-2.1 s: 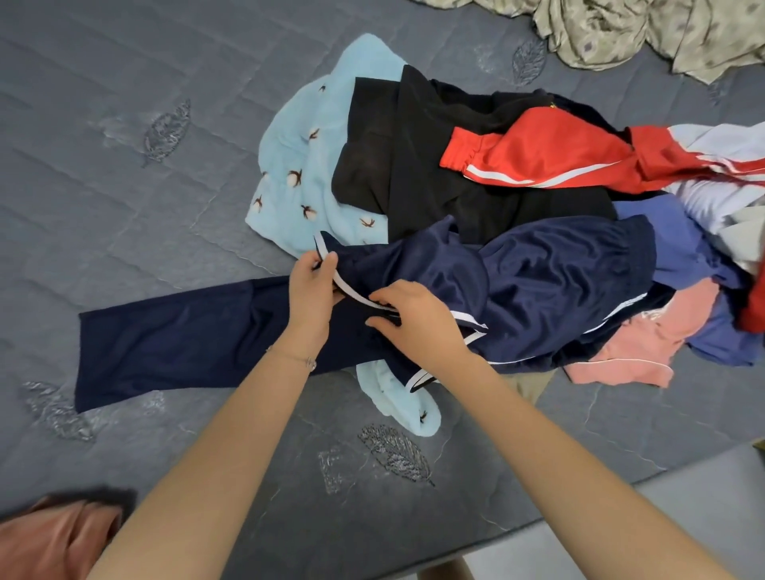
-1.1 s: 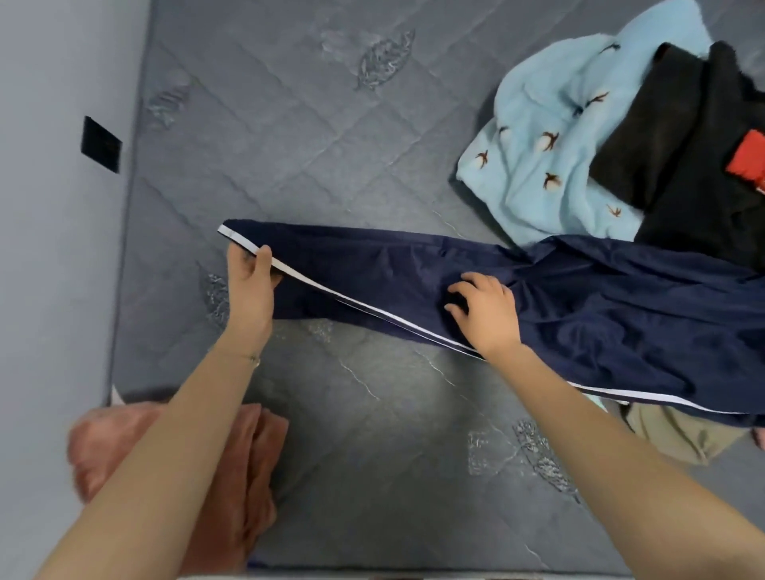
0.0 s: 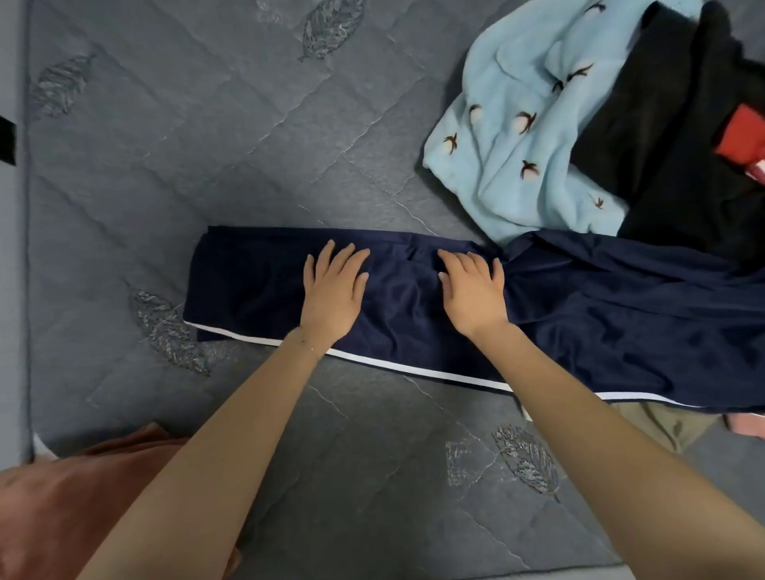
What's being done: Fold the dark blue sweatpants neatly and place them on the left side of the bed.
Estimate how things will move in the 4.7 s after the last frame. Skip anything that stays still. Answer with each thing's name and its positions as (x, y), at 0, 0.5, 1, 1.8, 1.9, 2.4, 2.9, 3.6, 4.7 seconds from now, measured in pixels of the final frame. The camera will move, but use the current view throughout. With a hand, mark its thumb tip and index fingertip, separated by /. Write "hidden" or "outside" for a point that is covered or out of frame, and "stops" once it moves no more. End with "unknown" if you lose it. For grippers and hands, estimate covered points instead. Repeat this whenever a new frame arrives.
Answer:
dark blue sweatpants with white stripes: (520, 313) (534, 319) (533, 314) (576, 325) (579, 324) (640, 329) (631, 314) (665, 300) (509, 312)
left hand: (362, 270)/(363, 246) (423, 261)/(410, 273) (441, 246)/(437, 250) (613, 267)/(604, 248) (622, 261)/(608, 244) (662, 234)/(673, 226) (722, 272)/(718, 237) outside (507, 297)/(501, 268)
right hand: (446, 271)/(444, 248) (489, 283)/(487, 262) (526, 277)/(531, 272) (664, 284)/(672, 252) (697, 281)/(700, 256) outside outside outside (546, 292)/(536, 259)

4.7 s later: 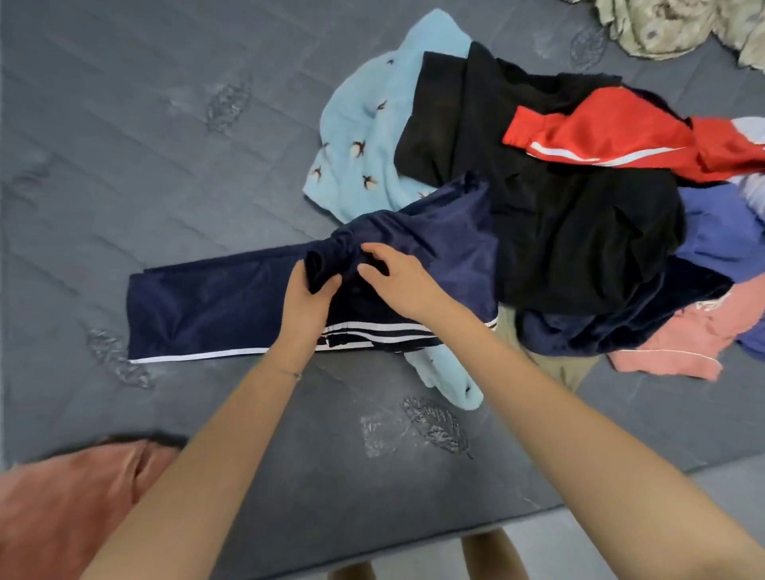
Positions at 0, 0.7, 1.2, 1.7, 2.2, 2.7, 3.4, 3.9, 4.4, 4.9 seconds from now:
dark blue sweatpants with white stripes: (347, 287) (259, 296) (253, 296) (259, 296) (221, 294) (202, 306) (210, 306) (261, 322) (299, 332) (292, 351)
left hand: (339, 276)/(332, 255) (134, 301)/(128, 293) (266, 313)/(266, 286) (309, 331)/(297, 289) (236, 273)/(251, 277) (135, 313)/(133, 299) (135, 311)/(134, 325) (203, 306)/(197, 290) (242, 324)/(184, 310) (246, 362)/(250, 373)
right hand: (359, 264)/(362, 244) (256, 325)/(258, 271) (310, 279)/(332, 234) (344, 262)/(367, 263) (258, 249)/(267, 250) (179, 301)/(187, 286) (215, 287)/(248, 278) (268, 321)/(286, 309) (312, 326)/(376, 286) (278, 343)/(295, 339)

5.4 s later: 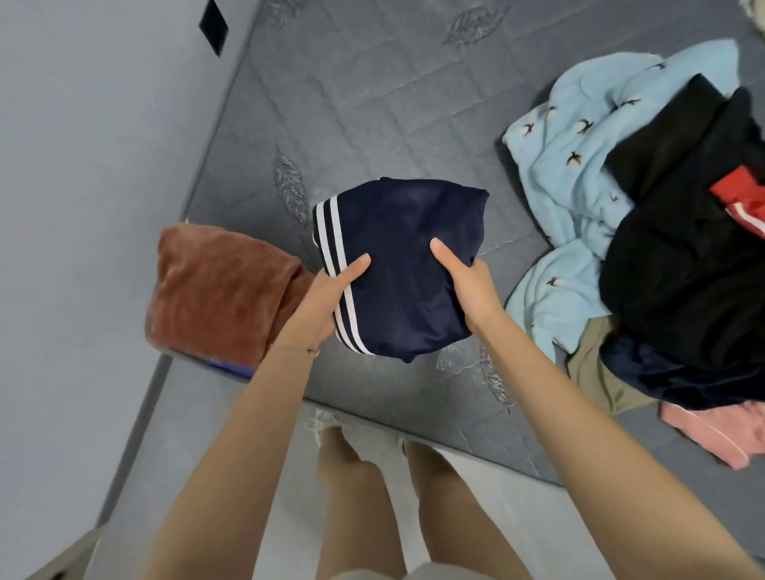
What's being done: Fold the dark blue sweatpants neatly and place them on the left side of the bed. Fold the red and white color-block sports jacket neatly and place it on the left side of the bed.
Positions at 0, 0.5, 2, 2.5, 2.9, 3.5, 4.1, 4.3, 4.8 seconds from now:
dark blue sweatpants with white stripes: (400, 265) (224, 268) (213, 274) stops
red and white sports jacket: (741, 201) (741, 201) (741, 201) (741, 201) (741, 201) (741, 201) (741, 201) (741, 201) outside
left hand: (372, 259)/(373, 250) (157, 228)/(182, 229) (255, 328)/(250, 267) (589, 482)/(590, 397) (697, 461)/(704, 377) outside outside outside outside
right hand: (429, 242)/(429, 245) (247, 260)/(256, 257) (330, 391)/(392, 338) (646, 554)/(736, 496) outside outside outside outside outside

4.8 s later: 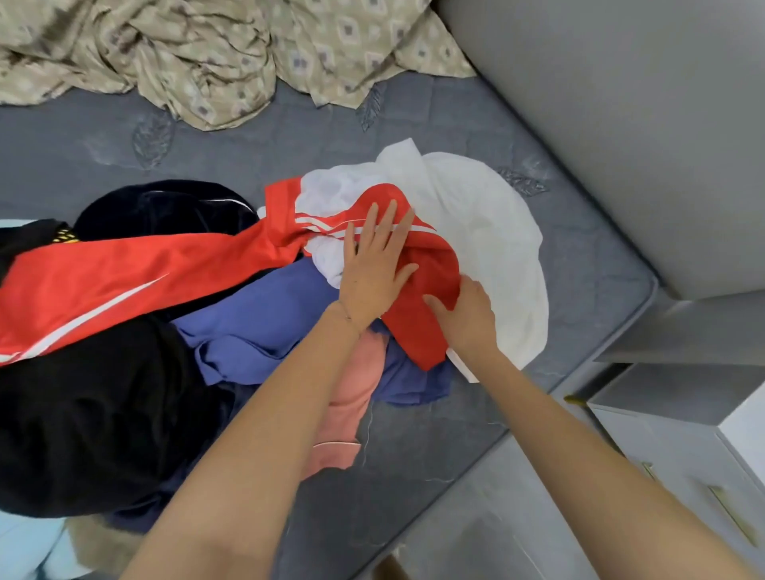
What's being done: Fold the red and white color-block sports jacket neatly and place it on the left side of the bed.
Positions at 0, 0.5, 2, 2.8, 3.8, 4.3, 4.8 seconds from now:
red and white sports jacket: (341, 233) (309, 249) outside outside outside outside outside
left hand: (413, 262)/(409, 211) (311, 261)/(300, 279) unknown
right hand: (427, 293)/(453, 281) (375, 282)/(385, 305) unknown

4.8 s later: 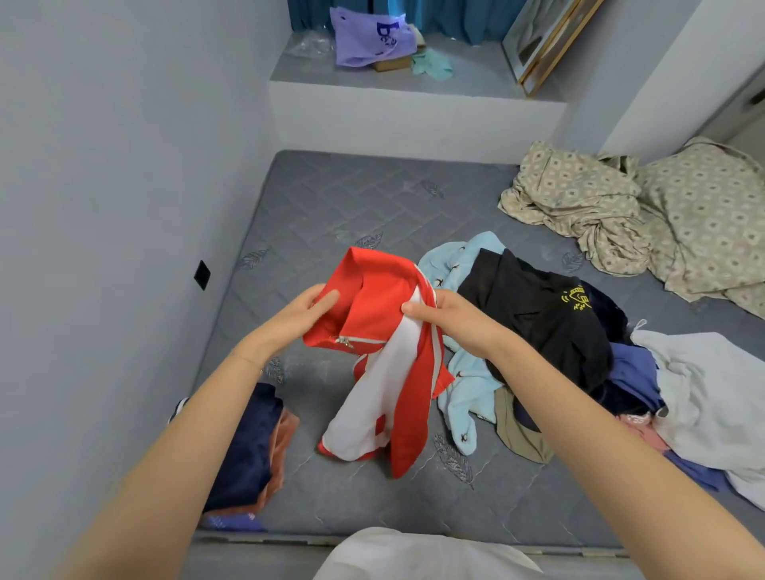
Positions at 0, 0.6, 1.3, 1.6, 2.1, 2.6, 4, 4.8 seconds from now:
red and white sports jacket: (380, 353) (405, 320) (417, 322) (425, 332) (433, 386) (436, 396) (431, 404) (438, 386)
left hand: (344, 293)/(348, 295) (388, 298)/(400, 294) (414, 247)/(385, 276) (418, 269)/(432, 270) (402, 297)/(391, 303) (406, 301)/(398, 308) (501, 314)/(499, 318) (553, 324)/(546, 327)
right hand: (401, 307)/(396, 318) (450, 261)/(427, 259) (507, 279)/(503, 313) (534, 299)/(507, 307) (492, 294)/(516, 309) (472, 295)/(485, 312) (497, 339)/(502, 346) (552, 340)/(558, 338)

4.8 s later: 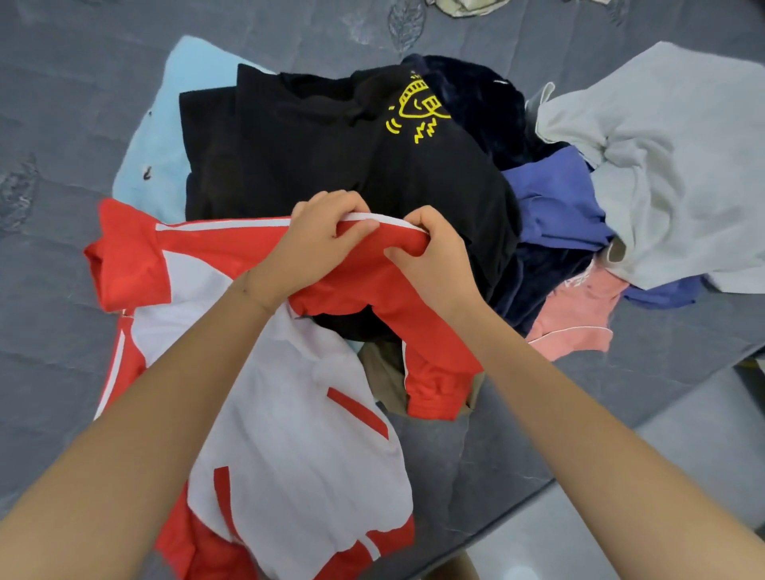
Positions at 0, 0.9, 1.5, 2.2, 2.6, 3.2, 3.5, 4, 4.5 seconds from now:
red and white sports jacket: (281, 383) (271, 372) (277, 363) (279, 361) (278, 380) (278, 380) (278, 380) (278, 380) (269, 379)
left hand: (375, 218)/(368, 227) (372, 172)/(365, 177) (375, 165)/(373, 169) (403, 182)/(406, 150) (366, 228)/(371, 191) (166, 347)/(152, 312) (97, 429)/(78, 392) (83, 467)/(69, 448) (90, 448)/(88, 450)
right hand: (390, 249)/(400, 240) (439, 204)/(466, 211) (519, 222)/(551, 233) (538, 227)/(547, 201) (447, 238)/(459, 198) (238, 346)/(246, 291) (157, 401)/(157, 341) (117, 430)/(99, 379) (91, 454)/(67, 416)

